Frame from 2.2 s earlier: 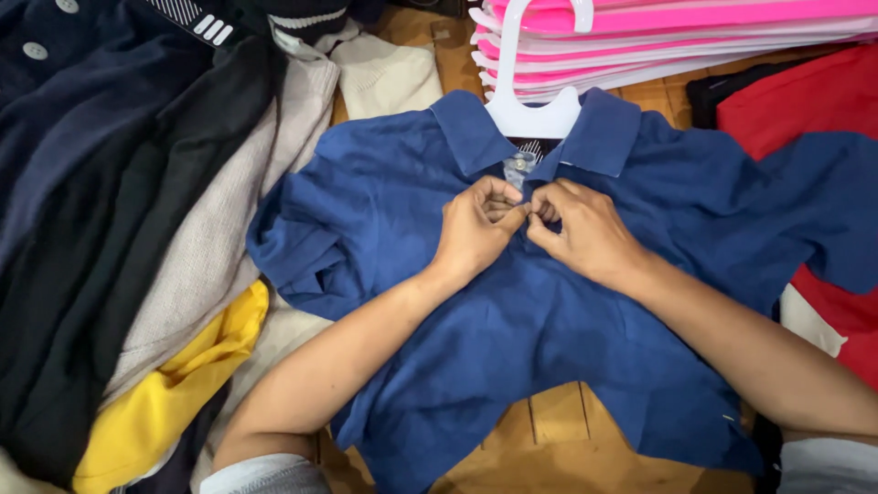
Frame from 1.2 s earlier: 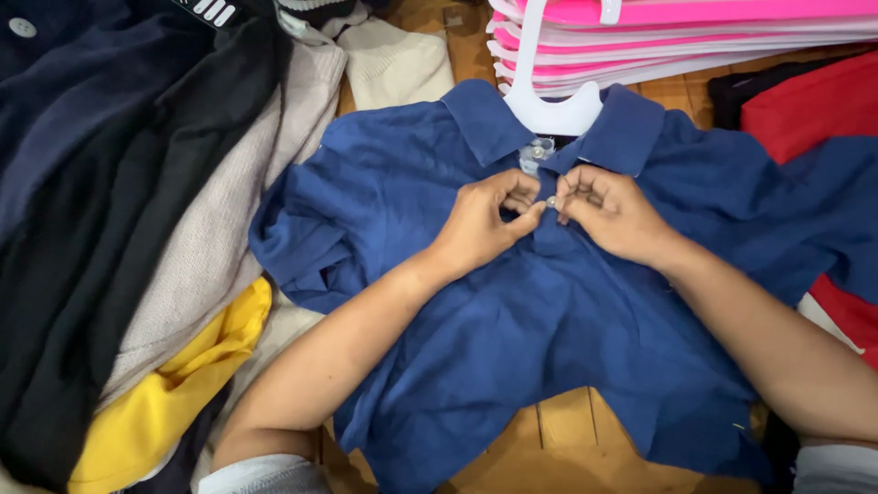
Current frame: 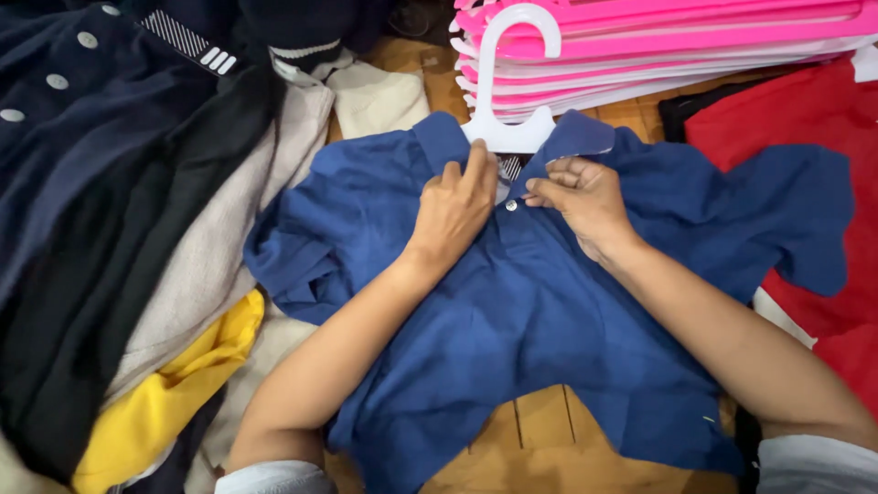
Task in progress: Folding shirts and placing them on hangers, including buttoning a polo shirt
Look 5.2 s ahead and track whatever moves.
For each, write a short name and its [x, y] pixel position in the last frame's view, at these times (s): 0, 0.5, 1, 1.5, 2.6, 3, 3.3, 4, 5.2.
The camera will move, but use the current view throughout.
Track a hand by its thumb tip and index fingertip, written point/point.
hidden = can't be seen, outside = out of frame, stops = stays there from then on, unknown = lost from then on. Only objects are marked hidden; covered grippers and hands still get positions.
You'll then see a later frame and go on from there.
left hand: [483, 167]/[484, 156] [507, 183]/[493, 182] [507, 191]/[510, 187] [505, 185]/[505, 178] [505, 197]/[511, 189] [516, 202]/[512, 191] [509, 198]/[511, 183] [509, 193]/[515, 192] [475, 173]/[465, 138]
right hand: [528, 185]/[539, 172] [516, 204]/[527, 196] [517, 205]/[529, 192] [526, 207]/[526, 189] [521, 204]/[529, 189] [526, 206]/[535, 196] [512, 207]/[511, 192] [511, 202]/[517, 192] [557, 169]/[573, 154]

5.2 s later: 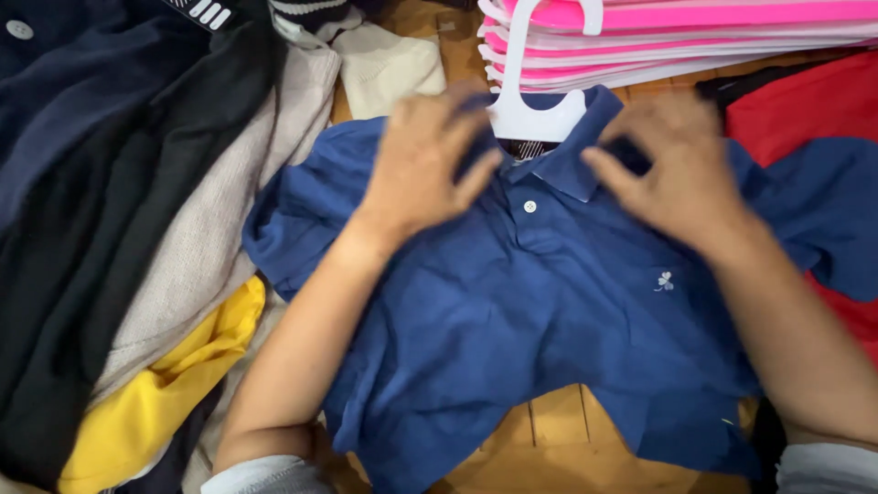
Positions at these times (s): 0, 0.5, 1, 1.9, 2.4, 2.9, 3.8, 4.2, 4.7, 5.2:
blue polo shirt: [535, 281] [541, 267] [531, 234] [530, 247] [539, 268] [548, 299] [539, 257] [547, 285] [546, 316] [543, 317]
white plastic hanger: [534, 119] [544, 78] [497, 24] [522, 80] [522, 80] [522, 80] [522, 80] [526, 127] [518, 129] [518, 129]
left hand: [501, 157]/[492, 117] [422, 103]/[386, 83] [381, 76]/[334, 76] [503, 388]/[496, 362] [371, 307]/[387, 302] [244, 465]/[262, 456] [447, 376]/[455, 366] [402, 445]/[420, 434] [346, 243]/[339, 234] [318, 222]/[275, 214]
right hand: [589, 155]/[607, 139] [687, 134]/[703, 107] [820, 102]/[852, 87] [629, 376]/[618, 322] unknown

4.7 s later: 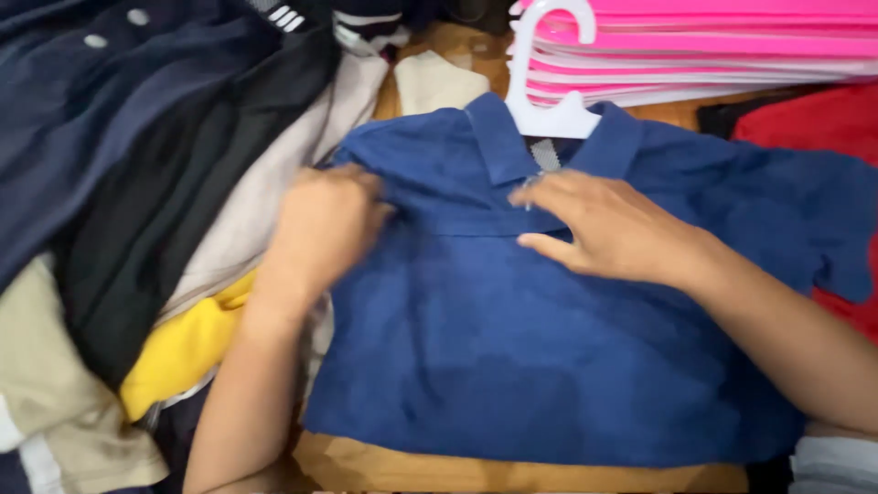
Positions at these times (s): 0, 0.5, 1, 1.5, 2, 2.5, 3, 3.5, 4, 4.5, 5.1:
blue polo shirt: [560, 288] [556, 290] [543, 299] [516, 310] [502, 323] [461, 346] [491, 325] [558, 290] [558, 280] [545, 278] [547, 281]
left hand: [384, 217]/[378, 209] [357, 202]/[321, 192] [335, 193]/[336, 199] [223, 272]/[211, 210] [109, 141]/[89, 120] [149, 115]/[83, 81] [263, 268]/[232, 251] [463, 253]/[450, 242] [384, 133]/[365, 116] [421, 139]/[414, 120] [469, 244]/[476, 232]
right hand: [525, 252]/[516, 208] [501, 343]/[477, 341] [378, 157]/[349, 122] [397, 87]/[374, 84] [396, 73]/[373, 67] [175, 128]/[170, 117] [295, 103]/[287, 109] [512, 202]/[493, 220] [497, 212]/[489, 211] [501, 240]/[498, 231] [555, 372]/[506, 360]

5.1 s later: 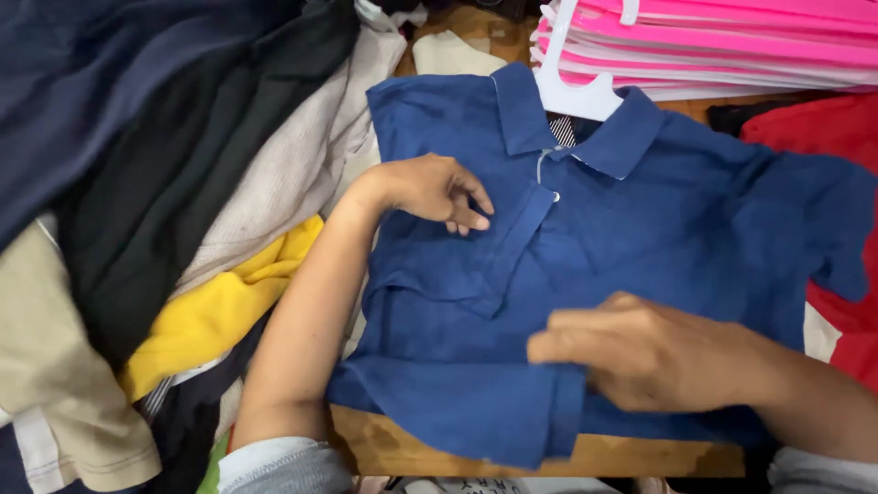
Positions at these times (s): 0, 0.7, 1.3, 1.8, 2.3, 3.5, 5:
blue polo shirt: [565, 268] [558, 268] [568, 266] [558, 265] [565, 262] [550, 257] [638, 241]
white plastic hanger: [573, 96] [573, 96] [573, 96] [573, 96] [573, 96] [594, 85] [746, 41]
left hand: [484, 227]/[489, 217] [446, 166]/[423, 149] [416, 117]/[374, 67] [399, 89]/[371, 98] [394, 83]/[367, 90] [374, 79]/[376, 87] [501, 73]/[470, 45]
right hand: [576, 357]/[530, 343] [568, 237]/[564, 169] [712, 169]/[750, 124] [811, 184]/[820, 182] [877, 176]/[835, 153] [717, 165]/[739, 158] outside

